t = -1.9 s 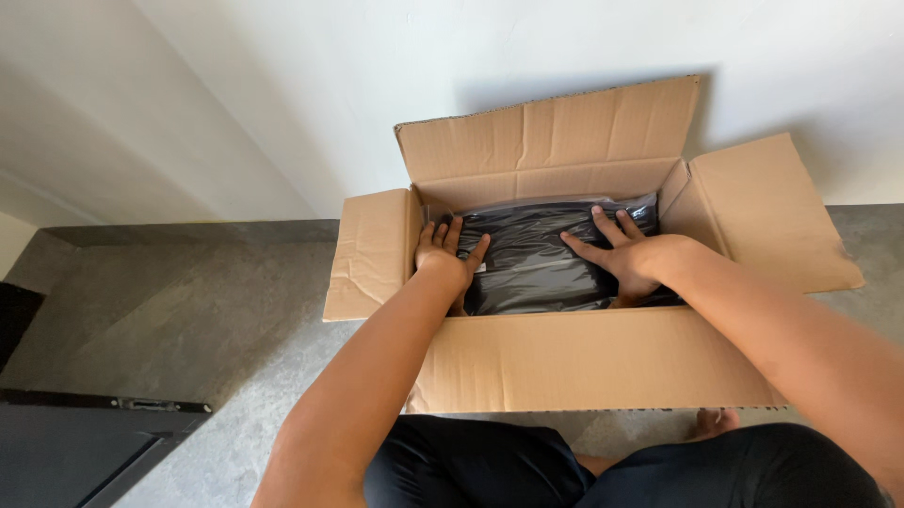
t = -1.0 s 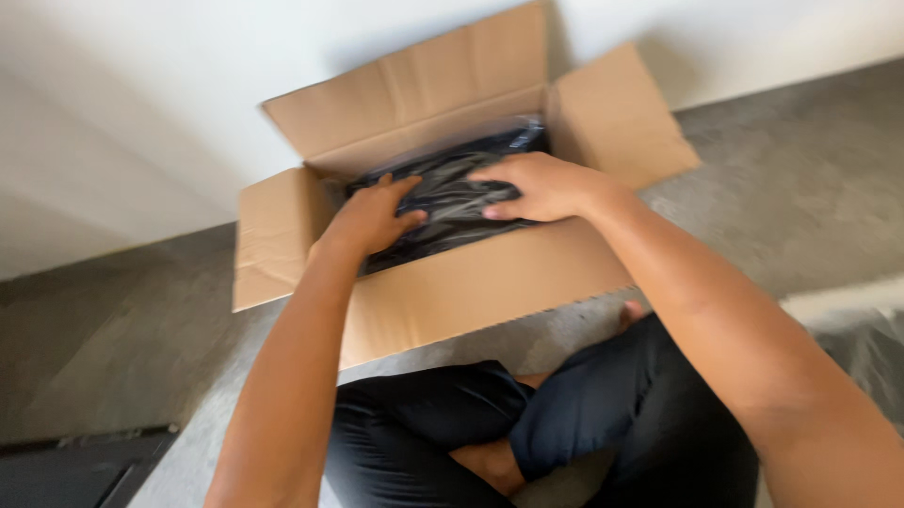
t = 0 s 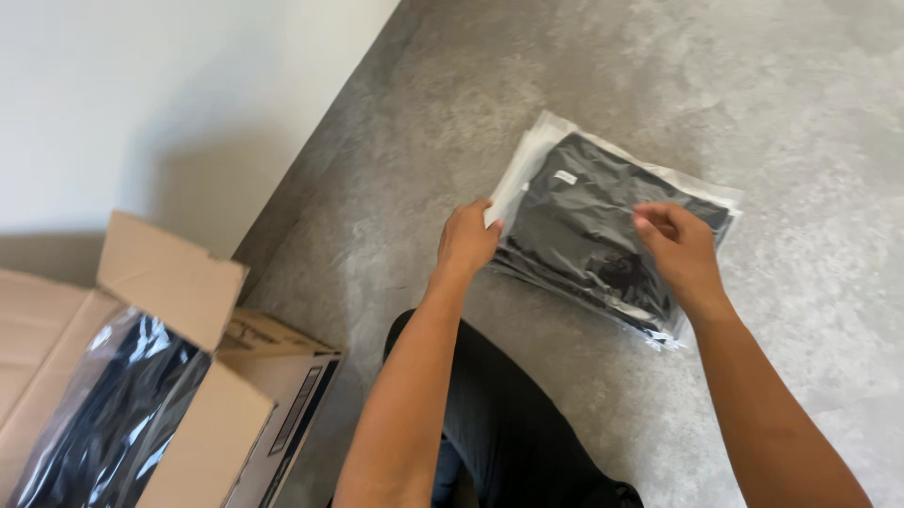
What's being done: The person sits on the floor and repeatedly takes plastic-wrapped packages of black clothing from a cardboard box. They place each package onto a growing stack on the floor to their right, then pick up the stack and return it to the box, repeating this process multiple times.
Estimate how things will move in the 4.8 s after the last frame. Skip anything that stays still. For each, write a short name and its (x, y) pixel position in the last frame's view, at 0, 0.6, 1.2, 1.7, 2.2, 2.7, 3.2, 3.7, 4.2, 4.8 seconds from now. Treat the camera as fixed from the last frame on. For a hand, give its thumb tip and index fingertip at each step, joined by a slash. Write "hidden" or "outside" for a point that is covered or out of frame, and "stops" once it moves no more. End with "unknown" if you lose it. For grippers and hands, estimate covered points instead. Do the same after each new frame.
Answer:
black garment in clear plastic bag: (610, 226) (621, 227) (618, 230) (602, 243) (601, 241) (598, 243) (606, 237) (617, 237) (623, 252) (626, 248)
left hand: (499, 224)/(489, 205) (481, 224)/(489, 220) (502, 218)/(501, 216) (508, 224)/(503, 224) (510, 232)/(504, 228) (512, 237)/(506, 232) (497, 231)/(493, 221) (531, 207)/(528, 219) (541, 227)/(534, 219) (519, 223)/(523, 201)
right hand: (636, 221)/(638, 210) (685, 284)/(720, 266) (591, 183)/(579, 142) (561, 150)/(560, 146) (575, 137)/(576, 135) (547, 145)/(521, 148) (570, 168)/(571, 129) (705, 261)/(724, 264) (717, 259)/(712, 267) (714, 263)/(717, 234)

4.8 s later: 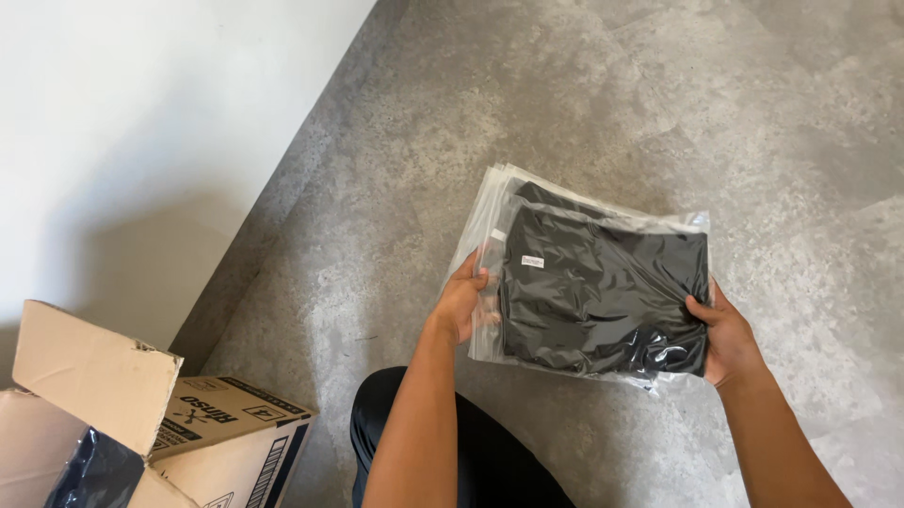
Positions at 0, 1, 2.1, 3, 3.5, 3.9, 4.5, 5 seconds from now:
black garment in clear plastic bag: (596, 289) (451, 250) outside outside (87, 495) (107, 486) (86, 481) (86, 481)
left hand: (484, 270)/(488, 245) (287, 300)/(294, 233) outside outside outside outside outside (334, 259)/(332, 243)
right hand: (685, 300)/(686, 268) (554, 232)/(545, 186) (1, 386)/outside (155, 469)/(146, 462) (135, 481)/(158, 467) (170, 459)/(142, 445) (56, 459)/(22, 462) (400, 205)/(393, 195)

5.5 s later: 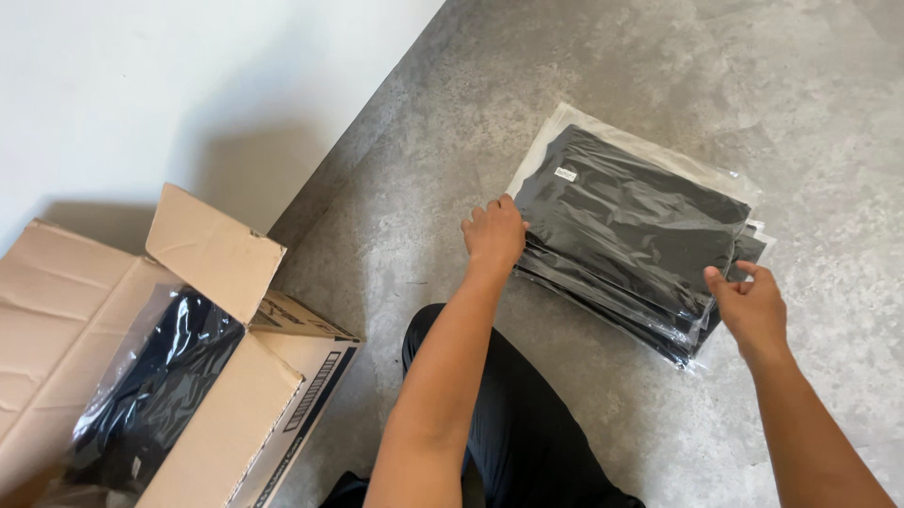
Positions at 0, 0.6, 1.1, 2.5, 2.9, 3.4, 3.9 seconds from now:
black garment in clear plastic bag: (631, 226) (641, 224) (632, 229) (639, 244) (606, 221) (428, 166) (99, 307)
left hand: (526, 225)/(502, 202) (517, 216)/(512, 213) (505, 235)/(506, 217) (537, 203)/(533, 200) (491, 196)/(501, 170) (285, 203)/(275, 138) outside
right hand: (710, 268)/(739, 266) (697, 290)/(726, 267) (715, 276)/(721, 262) (727, 269)/(737, 235) (698, 240)/(713, 204) (554, 149)/(552, 128) (225, 194)/(196, 159)

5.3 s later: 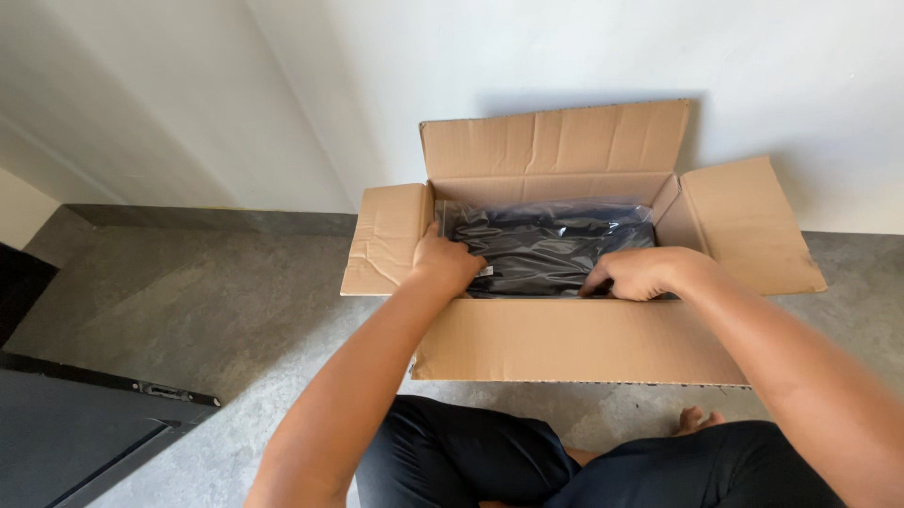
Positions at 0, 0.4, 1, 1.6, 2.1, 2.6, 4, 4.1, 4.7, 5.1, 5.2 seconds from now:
black garment in clear plastic bag: (544, 257) (544, 258) (539, 258) (532, 236) stops
left hand: (467, 285)/(480, 266) (461, 296)/(487, 244) (470, 290)/(508, 261) (496, 270)/(499, 241) (893, 368)/outside outside outside outside outside outside outside
right hand: (597, 300)/(582, 296) (591, 279)/(577, 244) (588, 297)/(571, 270) (617, 251)/(602, 211) outside outside outside outside outside outside outside

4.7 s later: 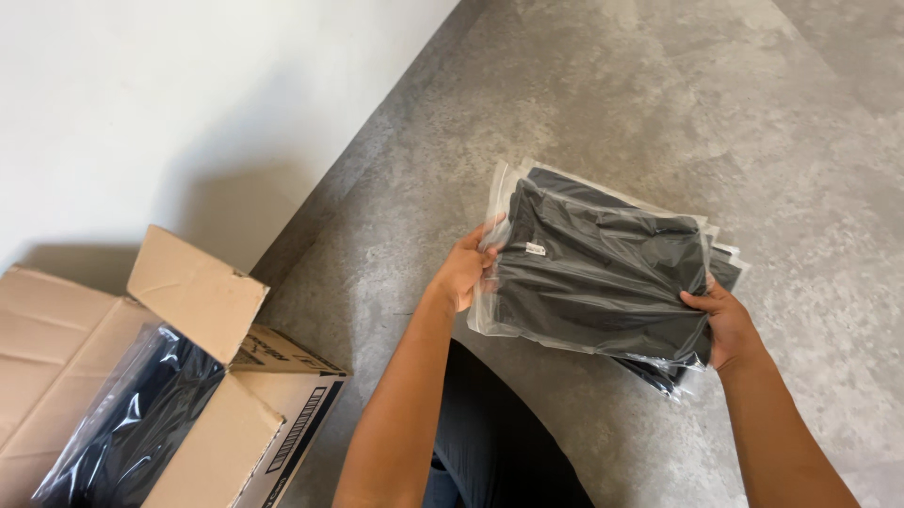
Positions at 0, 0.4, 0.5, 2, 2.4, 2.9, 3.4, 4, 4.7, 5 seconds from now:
black garment in clear plastic bag: (596, 271) (521, 235) (477, 230) (88, 438) (99, 470) (75, 492) (161, 434) (170, 428) (161, 430) (158, 432)
left hand: (490, 256)/(500, 217) (407, 233)/(402, 185) (353, 244)/(341, 182) outside outside outside outside/(91, 476) outside/(110, 470) outside/(82, 477) outside/(85, 491)
right hand: (679, 295)/(678, 264) (614, 248)/(611, 221) (572, 233)/(567, 206) (114, 377)/(77, 324) (154, 417)/(117, 392) outside/(163, 473) (211, 419)/(141, 396) (189, 426)/(146, 401) (203, 419)/(213, 411) (183, 420)/(179, 413)

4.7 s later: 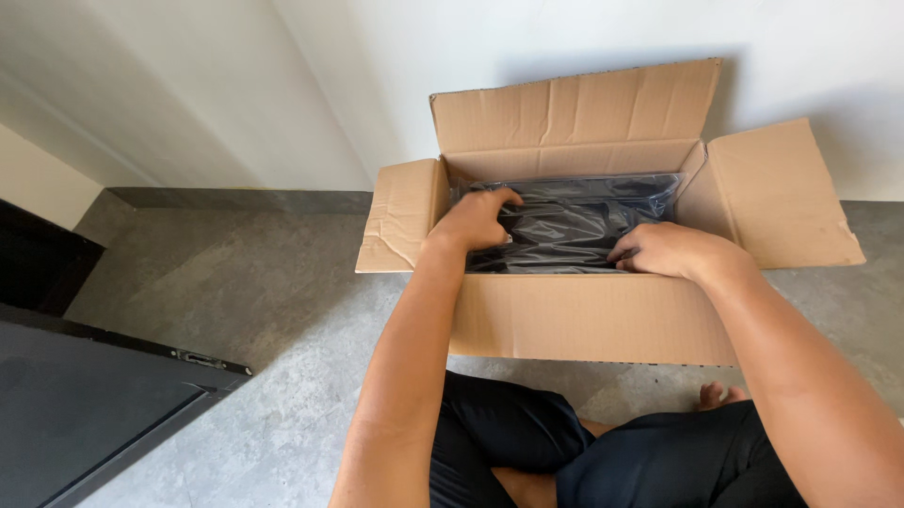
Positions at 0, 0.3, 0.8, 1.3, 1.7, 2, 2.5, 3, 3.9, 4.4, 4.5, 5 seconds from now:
black garment in clear plastic bag: hidden hidden outside outside outside outside outside outside outside outside outside (881, 260)
left hand: (501, 234)/(521, 205) (497, 214)/(516, 215) (503, 225)/(521, 225) (631, 219)/(651, 214) outside outside outside outside outside outside outside (691, 189)/(735, 149)
right hand: (616, 263)/(609, 262) (621, 253)/(609, 242) (609, 253)/(599, 241) (678, 235)/(681, 230) outside outside outside outside outside outside outside outside

